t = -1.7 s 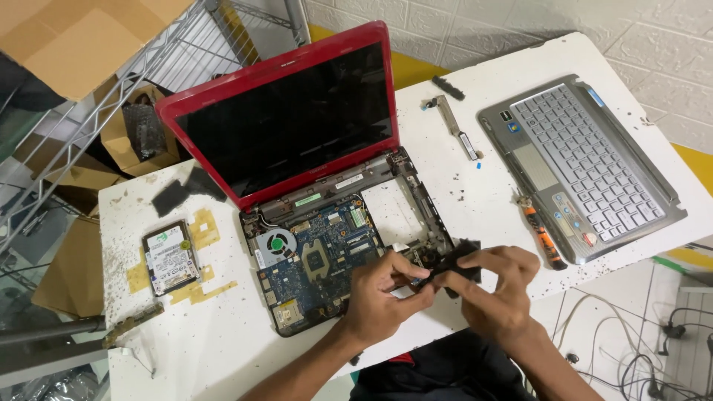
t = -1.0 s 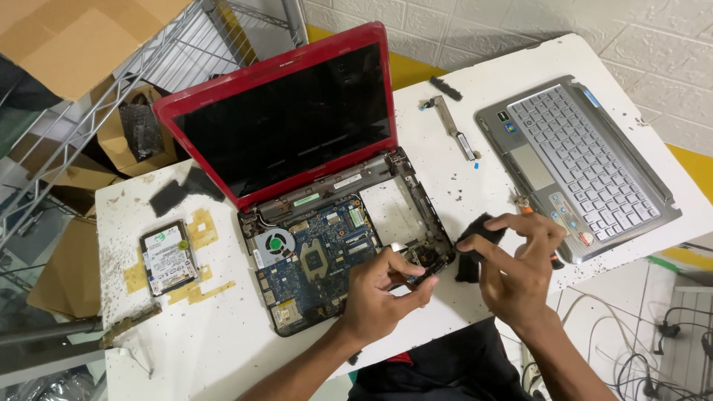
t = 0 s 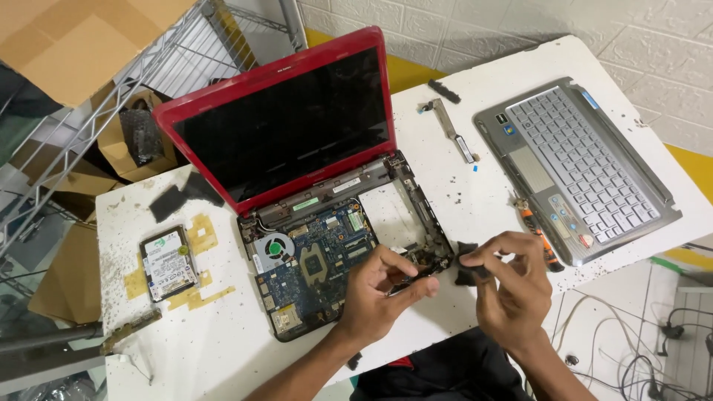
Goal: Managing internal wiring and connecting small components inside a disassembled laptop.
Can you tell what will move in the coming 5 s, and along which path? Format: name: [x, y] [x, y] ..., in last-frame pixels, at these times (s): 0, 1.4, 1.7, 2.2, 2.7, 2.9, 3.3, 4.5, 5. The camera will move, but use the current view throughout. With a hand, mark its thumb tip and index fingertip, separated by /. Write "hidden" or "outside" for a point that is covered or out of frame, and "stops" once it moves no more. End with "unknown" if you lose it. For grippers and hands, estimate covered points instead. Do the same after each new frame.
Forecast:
black foam piece: [479, 265] [464, 261] [460, 276] [448, 275] [448, 274] [456, 264] [451, 271] [452, 277] [442, 287]
small circuit board with cable: [410, 282] [422, 279] [420, 270] [415, 269] [412, 270] [417, 273] [415, 272] [413, 272] [422, 271]
left hand: [433, 285]/[416, 276] [437, 295]/[435, 274] [440, 293]/[422, 263] [433, 292]/[408, 281] [430, 287]/[401, 281] [438, 293]/[410, 280] [435, 291]/[409, 277] [432, 286]/[400, 285] [416, 271]/[433, 272]
right hand: [484, 260]/[469, 256] [475, 260]/[450, 266] [483, 272]/[456, 267] [452, 278]/[451, 269] [455, 279]/[458, 272] [469, 274]/[470, 260] [440, 282]/[448, 263] [453, 282]/[454, 271] [455, 280]/[450, 266]

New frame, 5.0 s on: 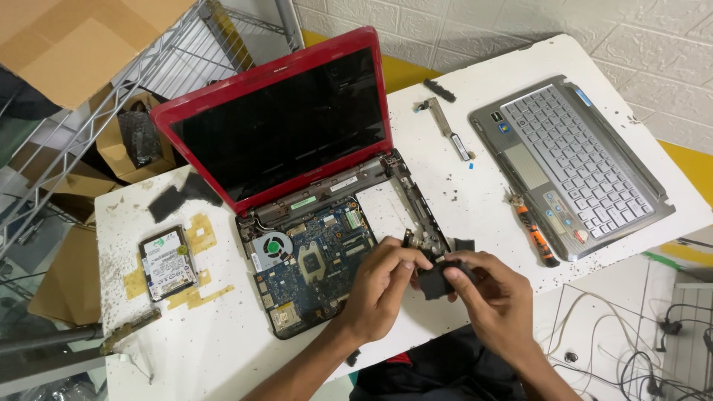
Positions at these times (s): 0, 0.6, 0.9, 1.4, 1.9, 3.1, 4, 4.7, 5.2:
black foam piece: [437, 281] [429, 293] [413, 304] [428, 276] [442, 258] [432, 262] [431, 260] [433, 257] [435, 265]
black foam piece: hidden hidden [477, 235] [488, 238] [498, 241] stops
small circuit board with cable: [417, 265] [413, 256] [406, 267] [406, 252] [418, 254] [407, 268] [409, 272] [411, 263] [410, 266]
left hand: [411, 265]/[428, 266] [433, 286]/[421, 296] [423, 299]/[411, 305] [426, 278]/[437, 265] [414, 262]/[428, 229] [424, 276]/[414, 235] [428, 281]/[408, 240] [426, 269]/[416, 254] [425, 274]/[405, 268]
right hand: [449, 273]/[445, 260] [439, 272]/[428, 272] [472, 241]/[468, 266] [489, 248]/[483, 241] [444, 264]/[448, 251] [449, 268]/[443, 264] [441, 266]/[433, 257] [449, 258]/[441, 250] [451, 266]/[444, 264]

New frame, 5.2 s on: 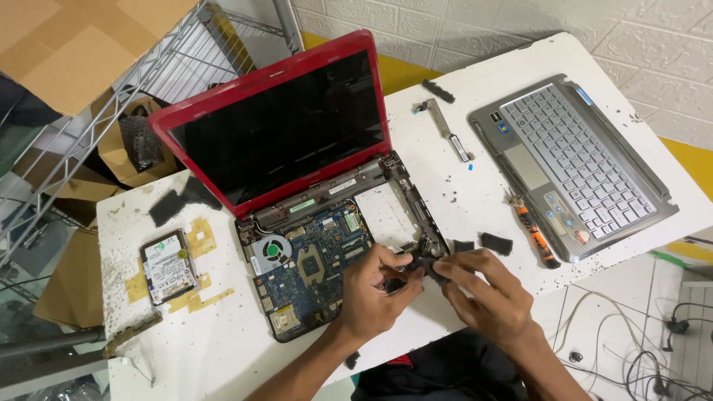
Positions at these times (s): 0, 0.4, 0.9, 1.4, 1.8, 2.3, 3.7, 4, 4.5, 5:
black foam piece: [432, 267] [432, 267] [432, 263] [429, 258] [435, 251] [437, 234] [433, 259] [432, 255] [428, 267] [421, 268]
left hand: [423, 276]/[402, 271] [423, 280]/[401, 272] [422, 275]/[401, 275] [422, 275]/[402, 273] [419, 272]/[400, 268] [427, 281]/[410, 271] [423, 276]/[407, 269] [425, 276]/[407, 270] [423, 281]/[405, 271] [423, 281]/[413, 238]
right hand: [449, 269]/[441, 267] [452, 271]/[439, 267] [450, 263]/[445, 259] [430, 263]/[428, 252] [449, 254]/[436, 252] [437, 249]/[434, 242] [447, 268]/[439, 259] [452, 254]/[437, 247] [446, 263]/[439, 263] [429, 275]/[424, 265]

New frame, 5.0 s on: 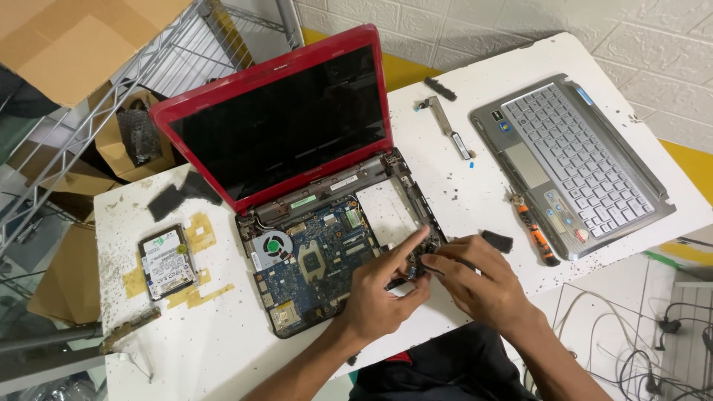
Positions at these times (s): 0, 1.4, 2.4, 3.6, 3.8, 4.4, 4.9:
black foam piece: [424, 263] [428, 257] [420, 260] [423, 263] [431, 256] [441, 248] [443, 250]
small circuit board with cable: [409, 271] [411, 265] [410, 268] [417, 250] [412, 247] [417, 251] [422, 253]
left hand: [426, 277]/[417, 233] [429, 279]/[417, 230] [433, 281]/[420, 231] [411, 249]/[396, 258] [404, 247]/[393, 259] [411, 245]/[402, 264] [421, 254]/[405, 269]
right hand: [433, 270]/[428, 260] [438, 257]/[430, 255] [433, 259]/[423, 258] [439, 263]/[429, 258] [452, 251]/[439, 247] [464, 248]/[439, 241] [448, 257]/[447, 250]

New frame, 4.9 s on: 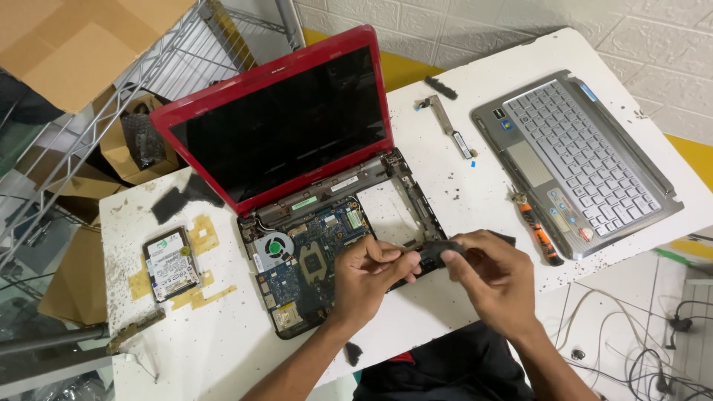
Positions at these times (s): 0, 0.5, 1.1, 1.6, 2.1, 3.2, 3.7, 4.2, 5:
black foam piece: [440, 252] [448, 244] [440, 245] [436, 242] [430, 244] [456, 232] [449, 239] [442, 243] [446, 245]
small circuit board with cable: [419, 255] [422, 255] [420, 256] [420, 255] [416, 257] [433, 259] [429, 254] [417, 247] [420, 251]
left hand: [419, 256]/[403, 271] [420, 258]/[405, 276] [418, 258]/[401, 280] [414, 264]/[387, 285] [408, 267]/[382, 285] [425, 267]/[433, 248] [423, 268]/[427, 244] [409, 258]/[411, 244] [417, 263]/[415, 244]
right hand: [446, 258]/[444, 252] [446, 249]/[449, 243] [440, 251]/[441, 245] [434, 248]/[440, 263] [429, 251]/[434, 262] [452, 242]/[444, 258] [441, 247]/[437, 275] [431, 253]/[424, 260] [434, 255]/[429, 258]

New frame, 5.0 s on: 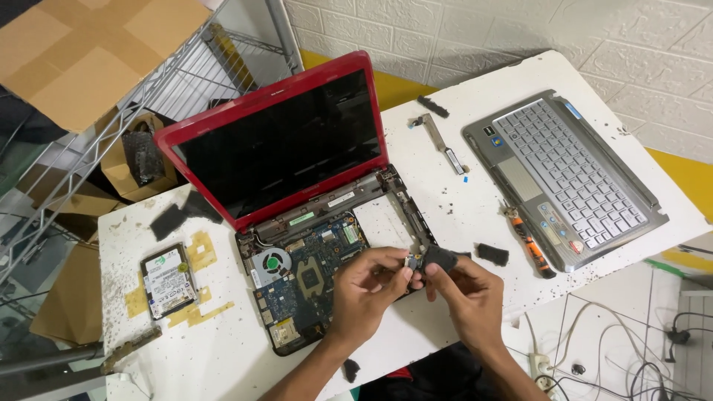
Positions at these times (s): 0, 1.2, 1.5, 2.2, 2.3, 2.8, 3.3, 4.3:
black foam piece: [439, 260] [444, 262] [456, 251] [462, 251] [450, 265] [456, 266] [426, 291] [443, 280]
small circuit board with cable: [413, 265] [418, 272] [418, 268] [422, 271] [419, 269] [405, 268] [406, 273] [420, 280]
left hand: [411, 277]/[409, 258] [414, 287]/[403, 271] [411, 280]/[401, 267] [413, 283]/[402, 272] [412, 283]/[399, 271] [406, 275]/[403, 259] [411, 279]/[412, 269] [414, 287]/[417, 280]
right hand: [427, 269]/[423, 272] [434, 268]/[429, 282] [444, 257]/[438, 270] [448, 256]/[444, 266] [438, 277]/[441, 272] [458, 267]/[454, 253] [441, 278]/[424, 272] [455, 269]/[437, 273]

